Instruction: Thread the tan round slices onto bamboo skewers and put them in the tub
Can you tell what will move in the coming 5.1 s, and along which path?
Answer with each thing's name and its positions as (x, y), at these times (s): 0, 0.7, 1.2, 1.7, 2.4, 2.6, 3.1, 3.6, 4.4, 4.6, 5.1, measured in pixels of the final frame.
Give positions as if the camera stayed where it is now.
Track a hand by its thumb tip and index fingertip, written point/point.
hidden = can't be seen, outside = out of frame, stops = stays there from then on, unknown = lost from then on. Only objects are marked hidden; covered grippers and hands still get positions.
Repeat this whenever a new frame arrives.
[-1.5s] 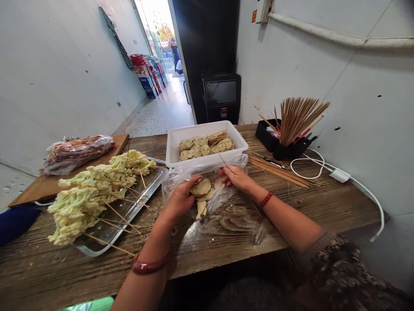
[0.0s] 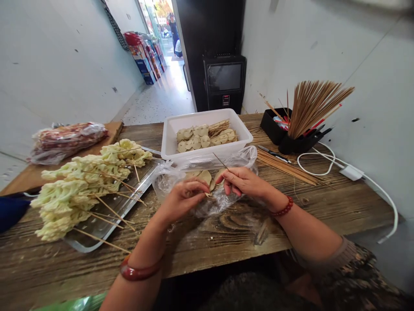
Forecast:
bamboo skewer: (241, 187) (235, 193) (234, 197) (233, 195) (236, 187) (238, 184) (244, 189) (245, 193) (246, 195) (246, 198) (241, 206)
tan round slice: (205, 194) (207, 181) (207, 180) (201, 177) (201, 183) (211, 194) (205, 197) stops
left hand: (207, 195)/(210, 196) (203, 186)/(204, 176) (203, 184)/(203, 173) (200, 183)/(199, 173) (198, 183)/(198, 179) (208, 193)/(209, 190) (199, 180)/(202, 177) (201, 183)/(200, 176) (203, 181)/(201, 181) (200, 179)/(198, 178) (198, 181)/(196, 177)
right hand: (221, 174)/(216, 186) (211, 187)/(214, 186) (209, 188)/(211, 186) (213, 179)/(210, 184) (219, 172)/(210, 181) (220, 172)/(212, 183) (225, 176)/(219, 184) (222, 182)/(216, 186) (221, 181)/(215, 185) (223, 184)/(215, 186) (219, 196)/(207, 189)

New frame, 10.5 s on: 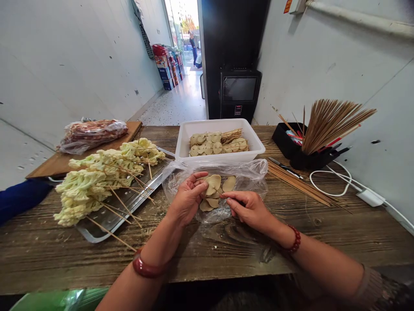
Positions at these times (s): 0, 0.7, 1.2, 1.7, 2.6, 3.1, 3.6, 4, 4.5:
bamboo skewer: (251, 217) (251, 216) (251, 217) (251, 216) (242, 222) (244, 223) (251, 222) (260, 219) (259, 219)
tan round slice: (212, 183) (214, 184) (215, 185) (216, 185) (212, 183) (220, 186) (226, 185) (231, 183) (230, 183)
left hand: (211, 184)/(207, 174) (212, 183)/(208, 173) (213, 184)/(209, 173) (214, 184)/(212, 174) (213, 183)/(212, 186) (222, 188)/(219, 197) (210, 180)/(212, 178) (207, 184)/(209, 182) (209, 189)/(210, 183)
right hand: (227, 201)/(218, 200) (228, 200)/(220, 198) (228, 200)/(221, 200) (226, 198)/(223, 201) (226, 204)/(228, 213) (227, 201)/(230, 211) (232, 194)/(234, 203) (237, 191)/(238, 200) (236, 191)/(237, 200)

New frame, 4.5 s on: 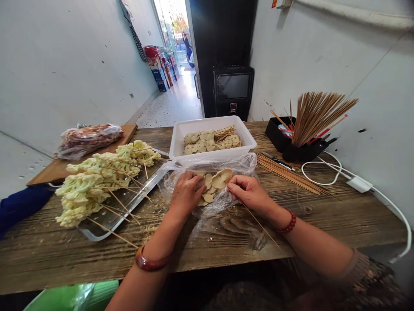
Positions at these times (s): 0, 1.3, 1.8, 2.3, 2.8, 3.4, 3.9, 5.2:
bamboo skewer: (249, 210) (243, 213) (242, 216) (242, 215) (243, 215) (243, 213) (242, 213) (239, 211)
tan round slice: (222, 179) (214, 191) stops
left hand: (204, 186)/(205, 181) (197, 180)/(194, 171) (194, 178)/(190, 170) (195, 178)/(191, 170) (195, 178)/(192, 171) (200, 180)/(197, 175) (201, 181)/(199, 176) (198, 180)/(195, 169)
right hand: (228, 186)/(229, 194) (222, 196)/(223, 205) stops

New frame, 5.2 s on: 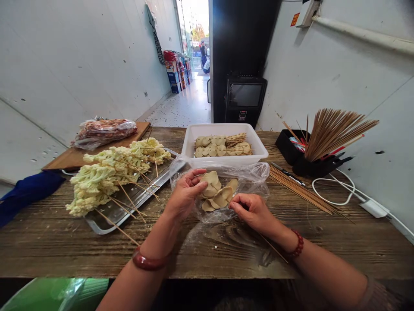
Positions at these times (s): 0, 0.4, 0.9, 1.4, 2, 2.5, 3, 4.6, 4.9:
bamboo skewer: (248, 220) (248, 220) (247, 220) (247, 220) (246, 220) (246, 220) (245, 223) (243, 218) (239, 216)
tan round slice: (223, 197) (223, 197) (222, 197) (222, 197) (221, 196) (221, 194) (220, 195) (220, 193) (213, 187)

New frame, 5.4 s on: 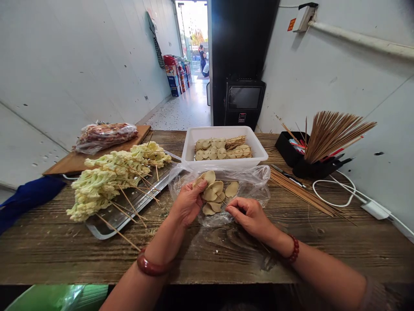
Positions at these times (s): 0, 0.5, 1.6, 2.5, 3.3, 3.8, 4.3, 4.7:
bamboo skewer: (239, 220) (239, 219) (243, 219) (257, 204) (255, 204) (256, 203) (252, 202) (255, 206)
tan round slice: (213, 191) (214, 191) (223, 192) (239, 181) (235, 184) (235, 183) (233, 185) (234, 187)
tan round slice: (206, 180) (208, 180) (214, 181) (230, 169) (226, 173) (226, 171) (224, 174) (224, 176)
tan round slice: hidden hidden hidden hidden hidden (213, 187) (207, 177) (210, 173)
left hand: (211, 181)/(212, 181) (213, 182)/(214, 181) (217, 184)/(220, 184) (210, 184)/(210, 183) (212, 189)/(213, 189) (214, 186)/(213, 187) (208, 183)/(206, 176) (217, 174)/(214, 170)
right hand: (228, 207)/(228, 215) (228, 206)/(229, 216) (229, 203)/(228, 211) (246, 190)/(244, 196) (242, 194)/(241, 200) (242, 192)/(241, 198) (242, 192)/(240, 200) (243, 194)/(241, 203)

